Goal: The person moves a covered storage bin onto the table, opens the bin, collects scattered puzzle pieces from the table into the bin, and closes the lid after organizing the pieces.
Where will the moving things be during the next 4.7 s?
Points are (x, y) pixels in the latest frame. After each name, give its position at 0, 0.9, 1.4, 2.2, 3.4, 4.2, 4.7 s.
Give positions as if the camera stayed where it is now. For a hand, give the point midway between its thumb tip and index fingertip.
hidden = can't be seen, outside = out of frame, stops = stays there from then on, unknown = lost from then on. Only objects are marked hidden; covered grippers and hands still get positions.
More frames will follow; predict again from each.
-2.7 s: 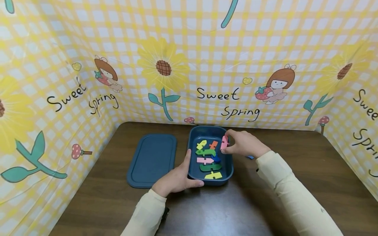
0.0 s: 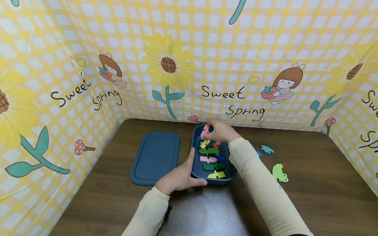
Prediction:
small pink puzzle piece: (205, 131) (207, 132) (209, 133) (212, 143) stops
right hand: (198, 132) (200, 133) (201, 132) (207, 121) (245, 145) (248, 155) (247, 154)

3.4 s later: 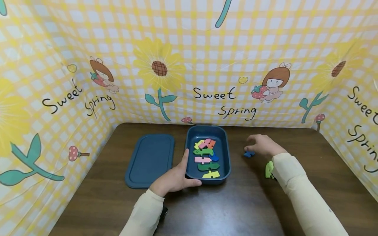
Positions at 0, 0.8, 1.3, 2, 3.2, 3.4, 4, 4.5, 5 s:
blue puzzle piece: (249, 154) (249, 154) (248, 153) (249, 150) (248, 146) (248, 145) (247, 142) (246, 141) (244, 140)
right hand: (238, 144) (241, 154) (240, 153) (241, 149) (240, 146) (240, 145) (240, 142) (239, 142) (236, 141)

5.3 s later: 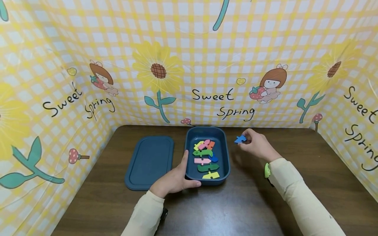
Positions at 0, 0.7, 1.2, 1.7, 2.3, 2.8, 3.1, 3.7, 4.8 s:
blue puzzle piece: (240, 140) (235, 139) (231, 139) (227, 139) (223, 139) (222, 140) (222, 140) (221, 138) (217, 152)
right hand: (234, 140) (228, 139) (225, 140) (220, 139) (216, 140) stops

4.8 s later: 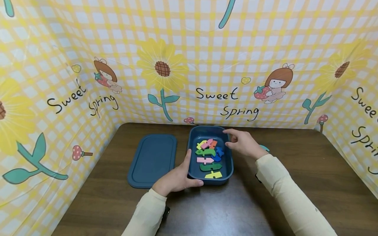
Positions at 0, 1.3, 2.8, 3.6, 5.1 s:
turquoise puzzle piece: (265, 148) (265, 148) (262, 148) (260, 147) (249, 141)
right hand: (217, 137) (251, 142) (257, 150) (255, 148) (245, 144)

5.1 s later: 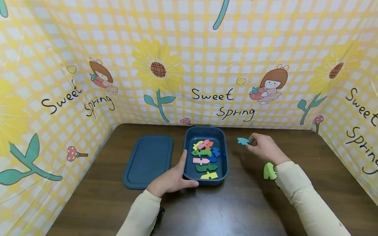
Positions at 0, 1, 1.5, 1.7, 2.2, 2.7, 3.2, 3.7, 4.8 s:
turquoise puzzle piece: (243, 141) (234, 140) (230, 140) (228, 141) (224, 142) (219, 145) (212, 149) (207, 154) (200, 159)
right hand: (240, 144) (232, 144) (228, 144) (226, 144) (221, 146) (217, 148) (210, 152) (205, 157) (198, 161)

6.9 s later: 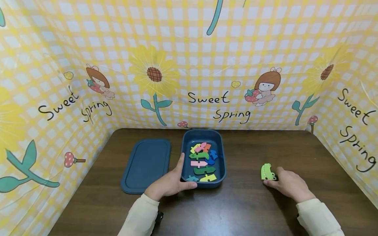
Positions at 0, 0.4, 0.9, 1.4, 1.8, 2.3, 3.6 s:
light green crocodile head puzzle piece: (268, 172) (267, 172) (266, 172) (265, 171) (262, 168) (257, 163) (250, 157)
right hand: (262, 178) (261, 175) (261, 178) (261, 178) (258, 174) (253, 169) (247, 164)

